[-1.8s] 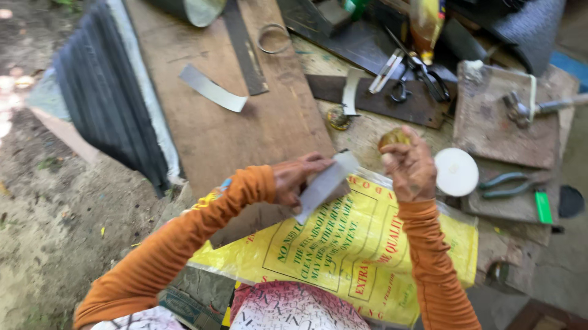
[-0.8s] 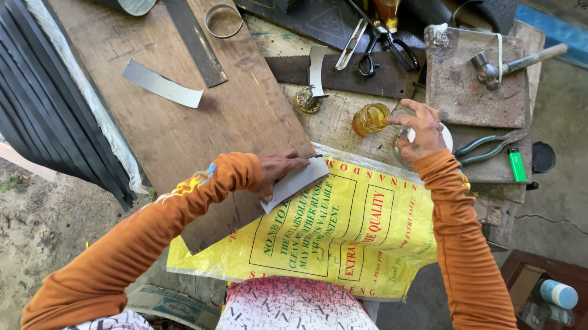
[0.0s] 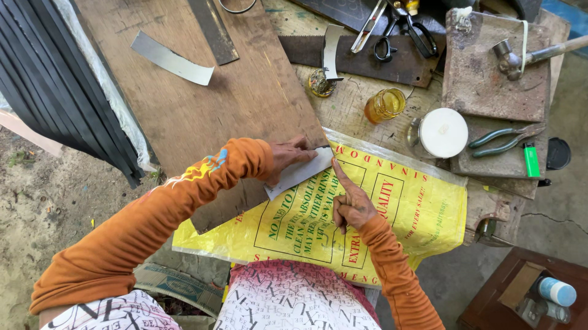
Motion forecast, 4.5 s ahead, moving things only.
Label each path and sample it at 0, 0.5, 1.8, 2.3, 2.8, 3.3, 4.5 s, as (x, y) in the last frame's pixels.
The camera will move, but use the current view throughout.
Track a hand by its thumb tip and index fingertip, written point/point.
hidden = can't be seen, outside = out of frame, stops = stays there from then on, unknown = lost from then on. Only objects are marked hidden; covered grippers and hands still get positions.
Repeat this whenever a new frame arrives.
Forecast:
right hand: (341, 213)/(335, 162) (329, 218)/(314, 173) (298, 231)/(277, 188) (343, 198)/(334, 157) (344, 198)/(331, 153) (367, 158)/(357, 161) (333, 204)/(328, 156)

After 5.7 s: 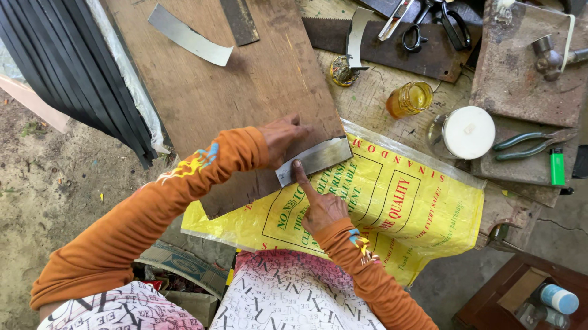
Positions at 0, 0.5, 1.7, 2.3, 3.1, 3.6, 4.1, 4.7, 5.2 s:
gray and black rubber strip: (314, 159) (298, 167) (308, 161) (326, 146) (320, 154) (324, 149) (326, 152) (313, 154) (282, 169)
left hand: (285, 158)/(307, 137) (303, 150)/(318, 135) (317, 142)/(322, 137) (308, 194)/(309, 145) (306, 181)/(297, 156) (308, 183)/(302, 158) (308, 179)/(295, 155) (300, 182)/(292, 154) (272, 155)/(271, 123)
right hand: (309, 213)/(295, 167) (302, 220)/(280, 176) (309, 224)/(287, 181) (332, 201)/(328, 153) (354, 195)/(345, 148) (438, 126)/(423, 110) (455, 109)/(435, 116) (344, 186)/(339, 137) (304, 211)/(284, 175)

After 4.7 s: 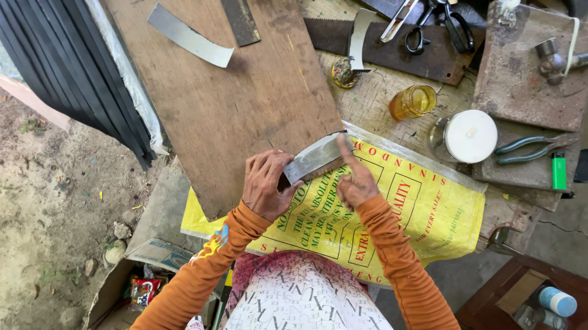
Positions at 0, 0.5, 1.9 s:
gray and black rubber strip: (313, 157) (282, 172) (308, 136)
left hand: (300, 185)/(292, 157) (272, 158)/(271, 125) (308, 119)/(319, 105)
right hand: (344, 189)/(340, 139) (304, 214)/(284, 177) (334, 194)/(317, 149)

